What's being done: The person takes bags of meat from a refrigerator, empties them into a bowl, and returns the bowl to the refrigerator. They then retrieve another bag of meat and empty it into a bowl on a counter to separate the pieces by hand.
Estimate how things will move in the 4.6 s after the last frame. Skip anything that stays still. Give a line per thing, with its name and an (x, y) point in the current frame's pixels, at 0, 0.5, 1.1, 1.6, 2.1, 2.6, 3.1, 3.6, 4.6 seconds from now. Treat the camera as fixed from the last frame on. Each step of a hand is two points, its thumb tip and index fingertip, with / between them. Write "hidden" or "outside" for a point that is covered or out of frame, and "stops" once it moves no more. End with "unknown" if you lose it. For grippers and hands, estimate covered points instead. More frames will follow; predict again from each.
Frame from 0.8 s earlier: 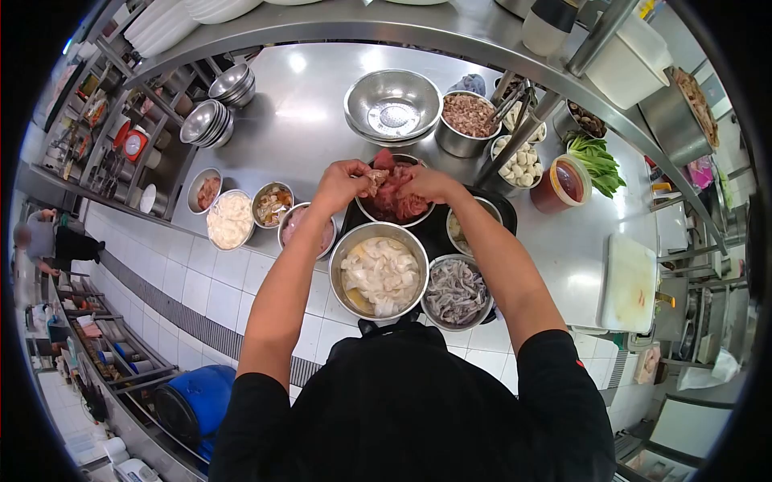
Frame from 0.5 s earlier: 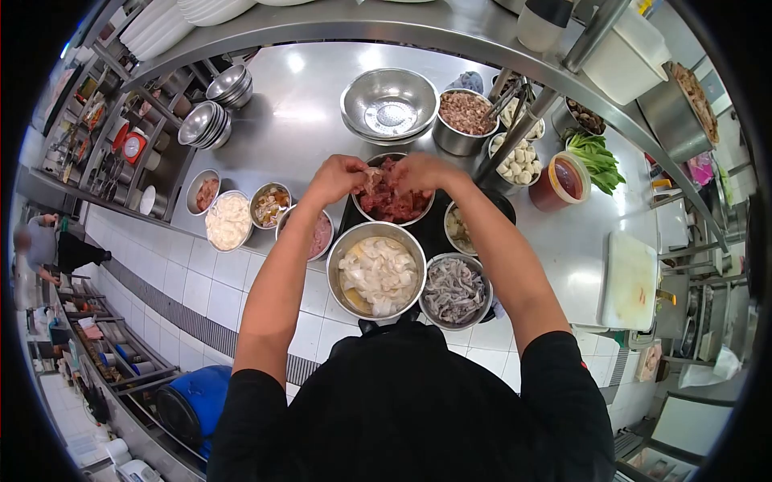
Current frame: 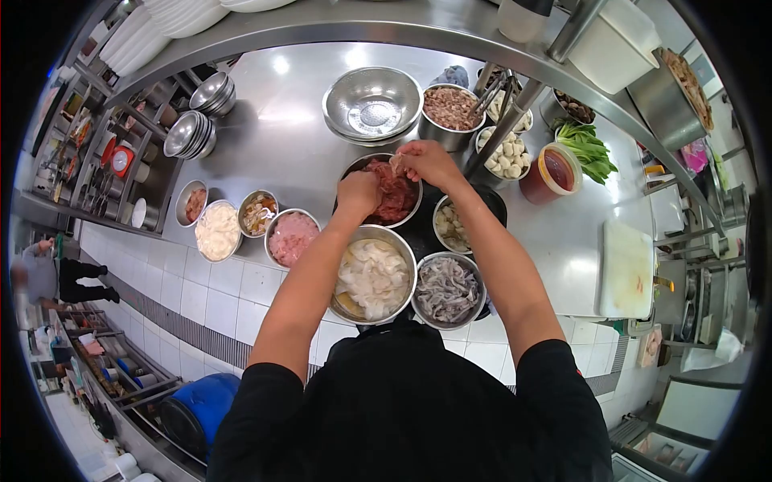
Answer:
small pale meat scrap: (396, 164) (398, 160) (411, 170) (412, 177) (403, 172) (409, 174) (416, 175) (411, 169) hidden
left hand: (377, 193)/(374, 186) (376, 159)/(378, 155) (384, 192)/(380, 182) (389, 178)/(378, 178) (382, 165)/(384, 158) (394, 208)/(390, 199) (388, 189)/(383, 178) (391, 181)/(393, 172) (390, 205)/(389, 179)
right hand: (398, 159)/(397, 158) (403, 158)/(400, 157) (417, 171)/(414, 171) (414, 184)/(411, 183) (407, 167)/(404, 171) (413, 175)/(410, 173) (420, 177)/(417, 174) (418, 171)/(413, 168) (679, 272)/(680, 270)

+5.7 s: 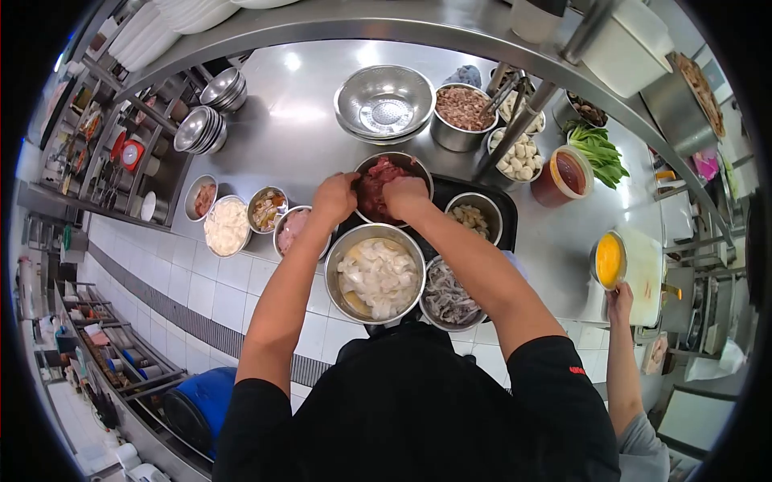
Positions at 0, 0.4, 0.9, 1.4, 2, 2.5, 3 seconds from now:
raw red meat slices: (382, 186) (377, 186) (378, 187) (386, 191) (397, 188) stops
left hand: (350, 190)/(355, 174) (351, 191)/(356, 173) (349, 191)/(356, 174) (352, 192)/(356, 175) (372, 179)/(372, 161) (389, 181)/(387, 169) (379, 183)/(383, 170)
right hand: (394, 205)/(396, 201) (391, 201)/(394, 198) (390, 208)/(398, 200) (394, 197)/(396, 191) (396, 182)/(393, 176) (406, 180)/(403, 175) (413, 169)/(409, 159)

